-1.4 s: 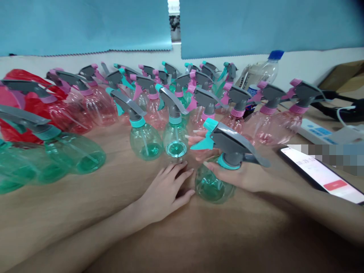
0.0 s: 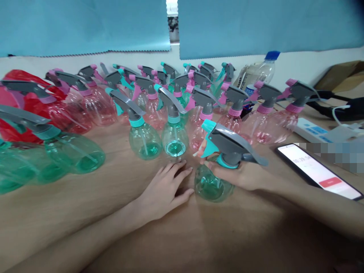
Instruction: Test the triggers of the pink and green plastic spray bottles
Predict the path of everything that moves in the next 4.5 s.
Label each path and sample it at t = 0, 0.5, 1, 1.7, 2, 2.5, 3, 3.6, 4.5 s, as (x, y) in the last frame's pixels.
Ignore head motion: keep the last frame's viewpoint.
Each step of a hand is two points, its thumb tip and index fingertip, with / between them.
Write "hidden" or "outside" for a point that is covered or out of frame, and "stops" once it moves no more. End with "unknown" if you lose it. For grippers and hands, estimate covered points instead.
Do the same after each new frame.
green spray bottle with grey and teal trigger: (219, 167) (217, 166) (212, 170) (112, 189) (96, 171) (105, 146) (107, 142) stops
green spray bottle with grey and teal trigger: (142, 132) (142, 132) (142, 132) (142, 132) (142, 132) (142, 132) (142, 132) (142, 132) (146, 172)
left hand: (192, 191)/(193, 171) (192, 190)/(192, 171) (200, 207)/(196, 168) (125, 214)/(103, 179) (93, 199)/(74, 174) (76, 200)/(64, 183) (85, 198)/(76, 181) (96, 200)/(94, 184) (144, 201)/(129, 167)
right hand: (210, 163)/(199, 157) (205, 164)/(200, 164) (193, 172)/(194, 170) (75, 225)/(85, 175) (74, 180)/(82, 154) (89, 145)/(98, 136) (100, 151)/(103, 128) (144, 147)/(154, 127) (136, 197)/(152, 171)

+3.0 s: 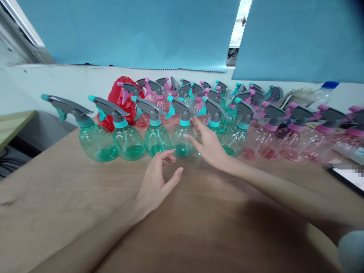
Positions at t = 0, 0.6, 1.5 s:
green spray bottle with grey and teal trigger: (212, 130) (212, 130) (230, 157)
left hand: (178, 168)/(175, 153) (183, 172)/(182, 160) (220, 182)/(210, 151)
right hand: (187, 136)/(188, 119) (223, 138)/(225, 125) (231, 172)/(232, 158)

